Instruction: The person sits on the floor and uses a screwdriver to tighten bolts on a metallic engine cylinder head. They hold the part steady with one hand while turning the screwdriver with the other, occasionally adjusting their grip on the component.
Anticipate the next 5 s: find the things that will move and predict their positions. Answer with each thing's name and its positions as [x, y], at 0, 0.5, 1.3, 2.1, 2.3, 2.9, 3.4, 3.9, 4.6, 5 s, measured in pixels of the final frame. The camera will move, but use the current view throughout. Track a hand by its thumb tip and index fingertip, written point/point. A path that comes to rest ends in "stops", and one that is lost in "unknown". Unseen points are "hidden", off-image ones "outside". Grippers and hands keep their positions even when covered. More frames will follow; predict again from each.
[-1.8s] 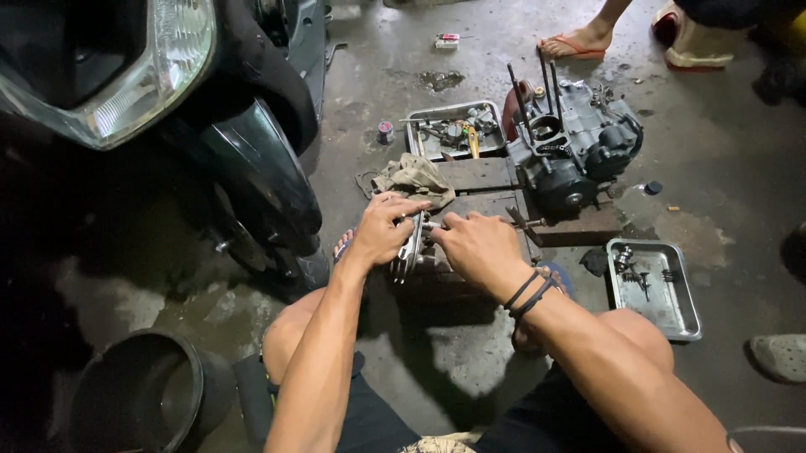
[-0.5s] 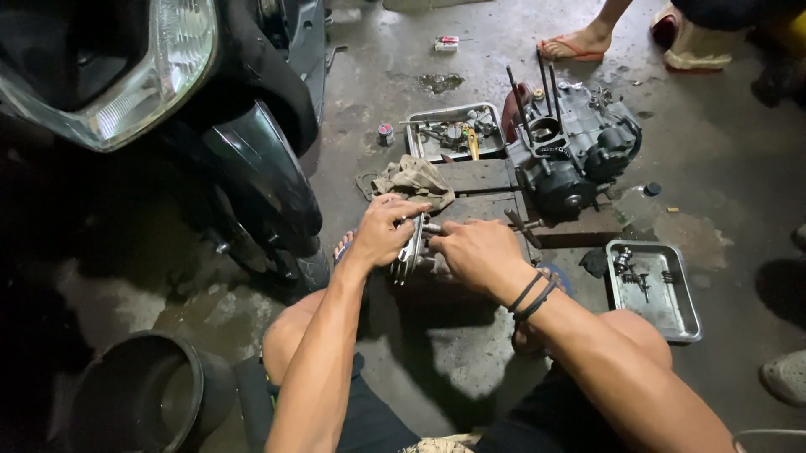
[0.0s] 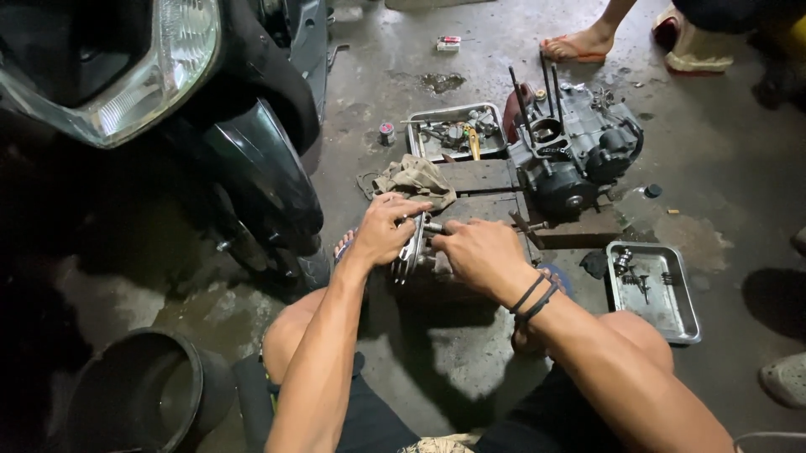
finned metal engine cylinder head: [413, 249] [413, 249] [414, 249] [414, 250] [414, 250] [414, 247] [401, 235] stops
metal T-handle driver: [485, 228] [485, 228] [485, 227] [486, 229] [485, 229] [481, 232] [500, 234] [554, 264] [556, 275] hidden
left hand: [413, 224]/[428, 207] [413, 225]/[428, 208] [413, 225]/[429, 208] [415, 226]/[429, 209] [415, 225]/[429, 208] [414, 223]/[429, 207] [398, 205]/[412, 189] [401, 201]/[407, 185] stops
right hand: [458, 250]/[446, 245] [457, 238]/[447, 244] [459, 240]/[447, 249] [459, 237]/[453, 243] [459, 237]/[452, 243] [466, 231]/[464, 232] [492, 233]/[472, 213] [501, 247]/[468, 235] [491, 268]/[465, 253] [481, 285]/[445, 270]

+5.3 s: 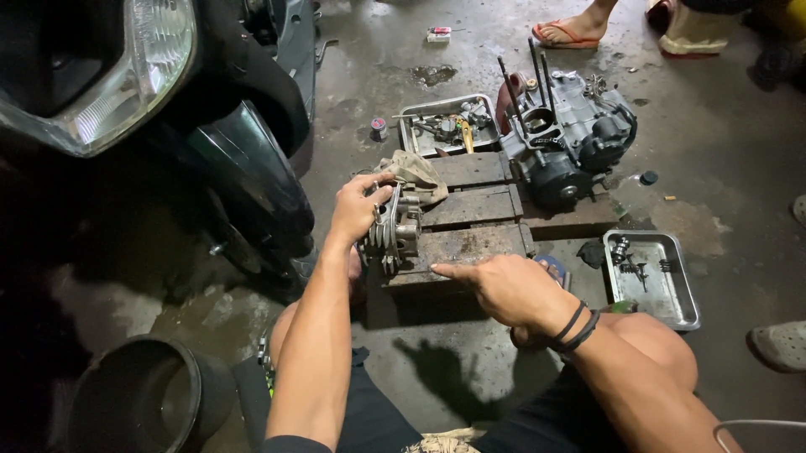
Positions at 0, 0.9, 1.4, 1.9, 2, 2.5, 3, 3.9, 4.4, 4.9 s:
finned metal engine cylinder head: [394, 230] [395, 231] [403, 229] [421, 231] [424, 227] [418, 238] [409, 239] [400, 246] stops
metal T-handle driver: hidden [498, 224] [513, 206] [548, 213] [530, 211] [500, 237] [486, 252] [465, 257] stops
left hand: [392, 192]/[392, 177] [396, 195]/[395, 184] [402, 194]/[405, 184] [421, 192]/[429, 187] [426, 189]/[433, 185] [424, 194]/[428, 202] [423, 198]/[414, 213] [414, 204]/[408, 213] stops
right hand: [479, 281]/[438, 270] [494, 189]/[482, 182] [534, 177]/[528, 173] [494, 171]/[479, 167] [481, 179]/[466, 177] [459, 213]/[460, 222] [443, 231]/[441, 231] [431, 242]/[434, 238] stops

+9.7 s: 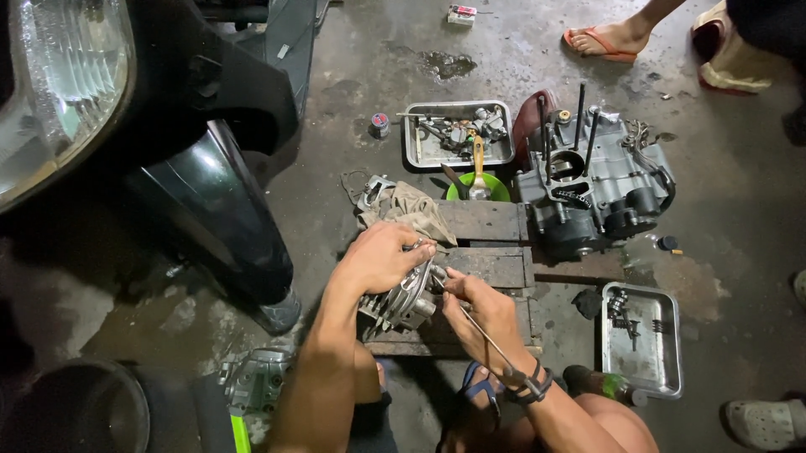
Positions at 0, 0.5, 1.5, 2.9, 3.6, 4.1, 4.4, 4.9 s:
metal T-handle driver: [484, 332] [483, 332] [491, 327] [493, 314] [498, 310] [488, 327] [480, 335] [480, 335]
right hand: [450, 299]/[452, 294] [447, 301]/[449, 298] [447, 299]/[450, 295] [437, 285]/[443, 297] [444, 287]/[453, 300] [439, 295]/[447, 301] stops

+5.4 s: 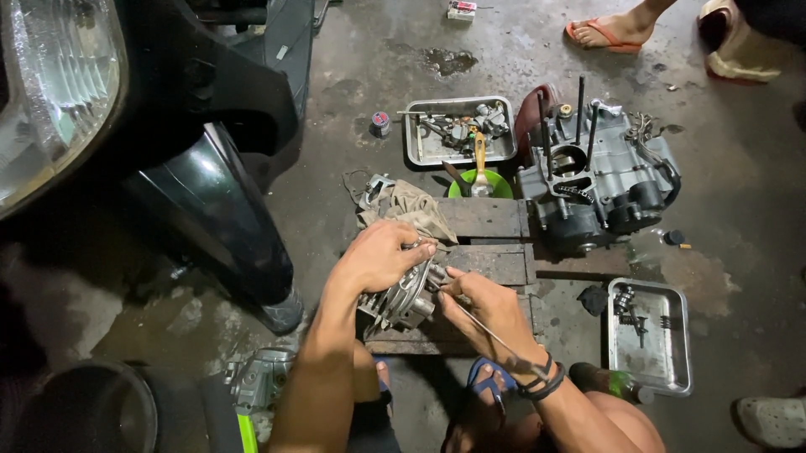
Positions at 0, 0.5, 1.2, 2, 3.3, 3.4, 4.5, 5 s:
right hand: [442, 295]/[448, 300] [442, 295]/[447, 300] [445, 291]/[446, 291] [443, 293]/[445, 298] [439, 292]/[441, 292] [439, 294]/[440, 294] [446, 289]/[446, 291] [451, 295]/[454, 285]

